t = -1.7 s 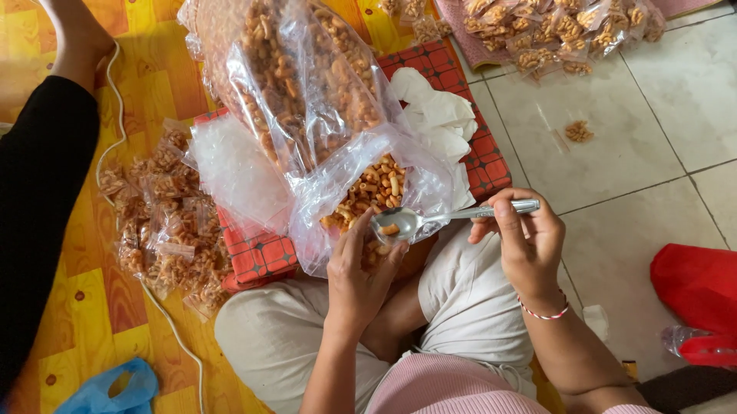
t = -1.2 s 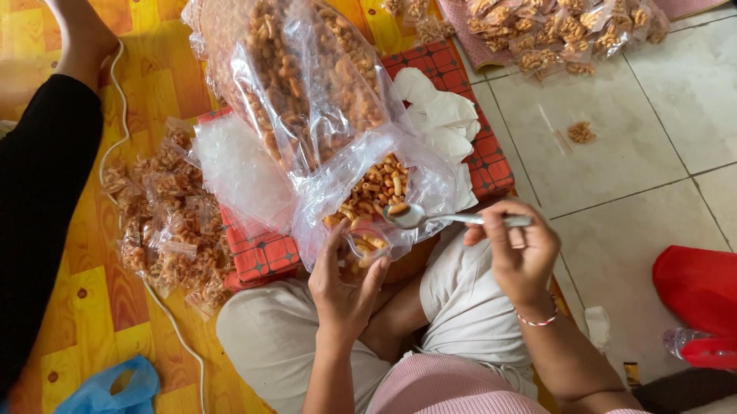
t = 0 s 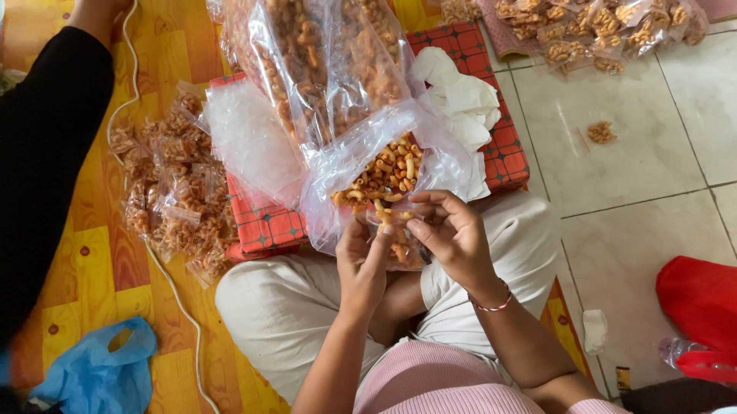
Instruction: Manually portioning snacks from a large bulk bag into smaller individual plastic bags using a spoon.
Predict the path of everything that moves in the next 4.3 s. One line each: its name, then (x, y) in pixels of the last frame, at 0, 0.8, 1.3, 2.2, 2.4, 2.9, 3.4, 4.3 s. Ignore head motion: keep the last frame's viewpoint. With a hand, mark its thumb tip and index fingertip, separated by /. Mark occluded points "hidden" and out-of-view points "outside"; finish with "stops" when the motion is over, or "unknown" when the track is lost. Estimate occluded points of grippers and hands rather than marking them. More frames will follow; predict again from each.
small clear plastic bag: (394, 237) (400, 240) (407, 238) (406, 253) (408, 257) (412, 257) (417, 260) (415, 270)
left hand: (390, 225)/(389, 221) (386, 213)/(398, 218) (399, 226)/(408, 218) (408, 245)/(409, 241) (418, 255)/(410, 237) (409, 247)/(406, 246) (410, 250)/(404, 253) (421, 265)/(416, 263)
right hand: (412, 222)/(413, 200) (411, 211)/(414, 193) (421, 229)/(416, 221) (424, 238)/(419, 231) (427, 238)/(422, 241) (429, 242)/(425, 241) (430, 247)/(429, 245) (424, 266)/(431, 260)

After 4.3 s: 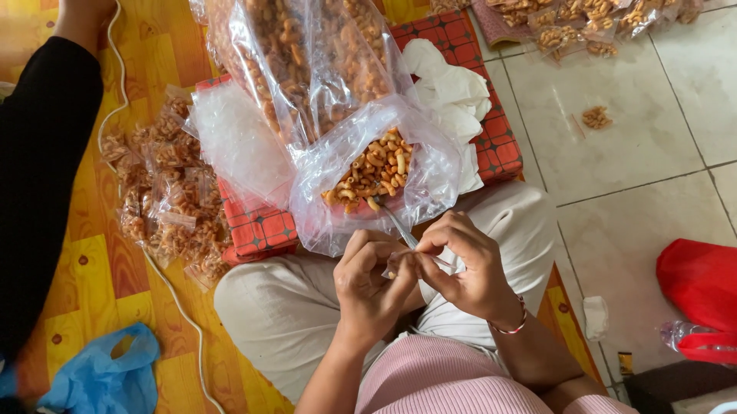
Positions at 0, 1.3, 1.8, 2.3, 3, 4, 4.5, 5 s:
small clear plastic bag: (405, 265) (178, 241) hidden hidden hidden hidden hidden hidden
small clear plastic bag: hidden hidden hidden (282, 255) (389, 272) (396, 297) (369, 316) (362, 303)
left hand: (411, 260)/(406, 257) (145, 254)/(142, 250) (268, 182)/(257, 190) (259, 293)/(263, 282) (398, 280)/(393, 279) (416, 315)/(401, 269) (398, 322)/(372, 290) (391, 309)/(354, 279)
right hand: (415, 260)/(420, 254) (407, 262)/(402, 254) (403, 257)/(399, 258) (376, 297)/(364, 255) (403, 286)/(419, 268) (421, 296)/(415, 299) (460, 269)/(437, 240) (413, 257)/(408, 238)

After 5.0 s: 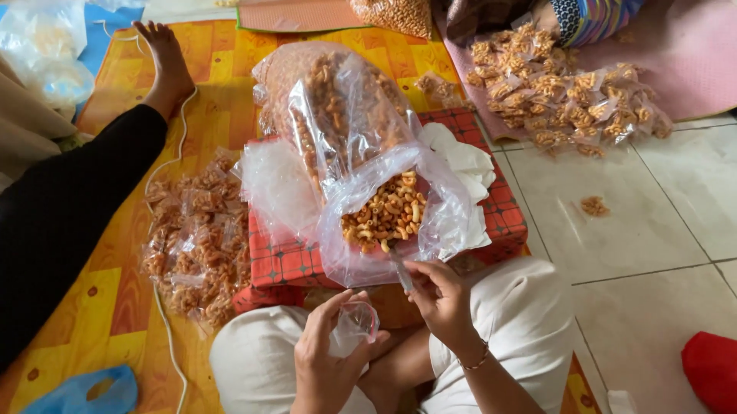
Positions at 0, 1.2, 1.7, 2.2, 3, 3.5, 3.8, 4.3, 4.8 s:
metal spoon: (400, 267) (484, 200) (462, 171) (417, 174) (436, 207) (449, 231) (442, 279) (404, 258) (414, 255)
small clear plastic bag: (354, 325) (400, 233) (391, 226) (391, 224) (396, 230) (399, 243) (374, 302) (352, 310) (348, 309)
left hand: (384, 338)/(348, 295) (431, 240)/(396, 216) (413, 235)/(389, 197) (417, 231)/(390, 197) (421, 224)/(392, 201) (424, 252)/(397, 224) (406, 309)/(375, 285) (381, 307)/(352, 287) (379, 307)/(348, 288)
right hand: (409, 289)/(405, 265) (520, 205)/(510, 197) (486, 146)/(473, 153) (427, 146)/(417, 158) (410, 182)/(406, 184) (470, 245)/(464, 235) (459, 288)/(462, 282) (415, 275)/(417, 265) (431, 272)/(430, 259)

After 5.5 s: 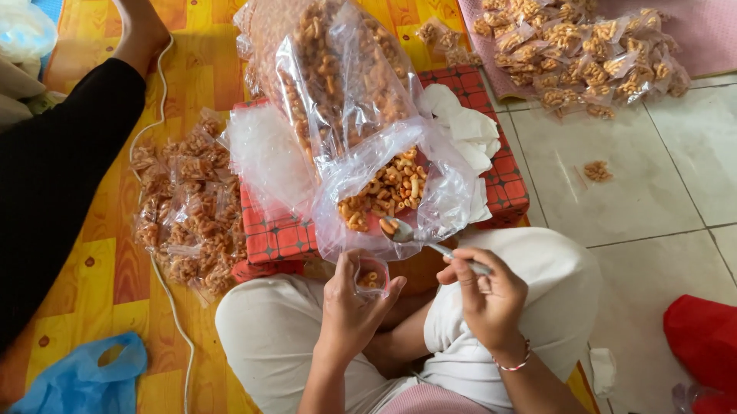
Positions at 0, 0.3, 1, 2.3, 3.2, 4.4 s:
metal spoon: (435, 246) (408, 237) (424, 228) (460, 192) (419, 218) (468, 189)
small clear plastic bag: (370, 279) (365, 278) (362, 262) (396, 217) (360, 248) (402, 215)
left hand: (401, 282)/(375, 267) (396, 284)/(372, 267) (395, 267)/(362, 238) (413, 229)/(397, 193) (382, 248)/(368, 231) (417, 229)/(395, 200)
right hand: (452, 264)/(456, 253) (419, 254)/(422, 242) (441, 247)/(439, 232) (490, 192)/(482, 188) (422, 230)/(428, 216) (500, 185)/(486, 186)

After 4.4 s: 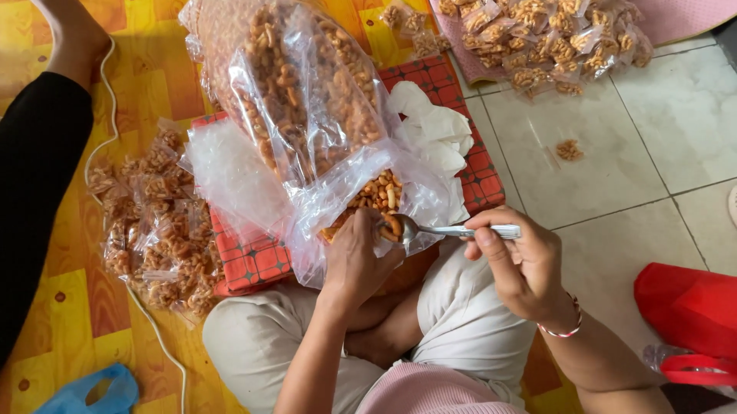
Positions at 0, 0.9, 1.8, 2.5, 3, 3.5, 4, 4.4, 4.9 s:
metal spoon: (449, 231) (445, 239) (427, 231) (434, 210) (426, 214) (459, 226) (395, 236) (429, 239) (462, 236)
small clear plastic bag: (385, 238) (350, 258) (351, 267) (385, 230) (372, 218) (366, 246) (340, 309) (349, 288) (393, 230)
left hand: (400, 251)/(376, 223) (374, 257)/(358, 238) (379, 271)/(352, 241) (399, 240)/(382, 209) (396, 218)/(370, 196) (384, 249)/(364, 224) (370, 316)/(344, 280) (378, 290)/(355, 266) (412, 235)/(386, 210)
right hand: (480, 229)/(467, 226) (458, 258)/(466, 244) (455, 245)/(453, 231) (454, 199)/(447, 199) (448, 224)/(436, 222) (486, 247)/(492, 230) (407, 248)/(407, 239) (452, 254)/(450, 239) (491, 241)/(479, 237)

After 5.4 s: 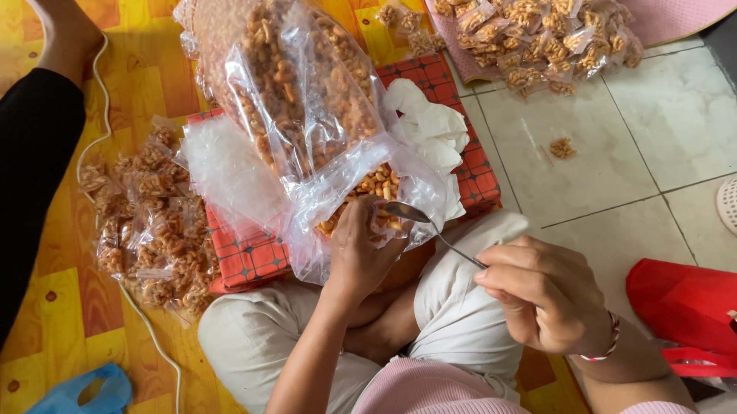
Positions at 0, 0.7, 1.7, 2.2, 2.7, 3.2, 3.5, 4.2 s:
metal spoon: (454, 248) (473, 263) (382, 243) (441, 237) (450, 229) (452, 226) (452, 226) (445, 224)
small clear plastic bag: (386, 227) (391, 237) (334, 314) (358, 237) (378, 220) stops
left hand: (405, 231)/(383, 201) (407, 242)/(386, 210) (363, 320)/(337, 283) (374, 249)/(352, 221) (384, 236)/(370, 210) (386, 234)/(368, 209) (391, 233)/(370, 208) (398, 228)/(372, 207)
right hand: (489, 277)/(485, 275) (511, 280)/(511, 278) (392, 260)/(395, 247) (473, 257)/(467, 244) (479, 240)/(470, 231) (490, 235)/(481, 227) (491, 238)/(482, 229) (483, 237)/(478, 228)

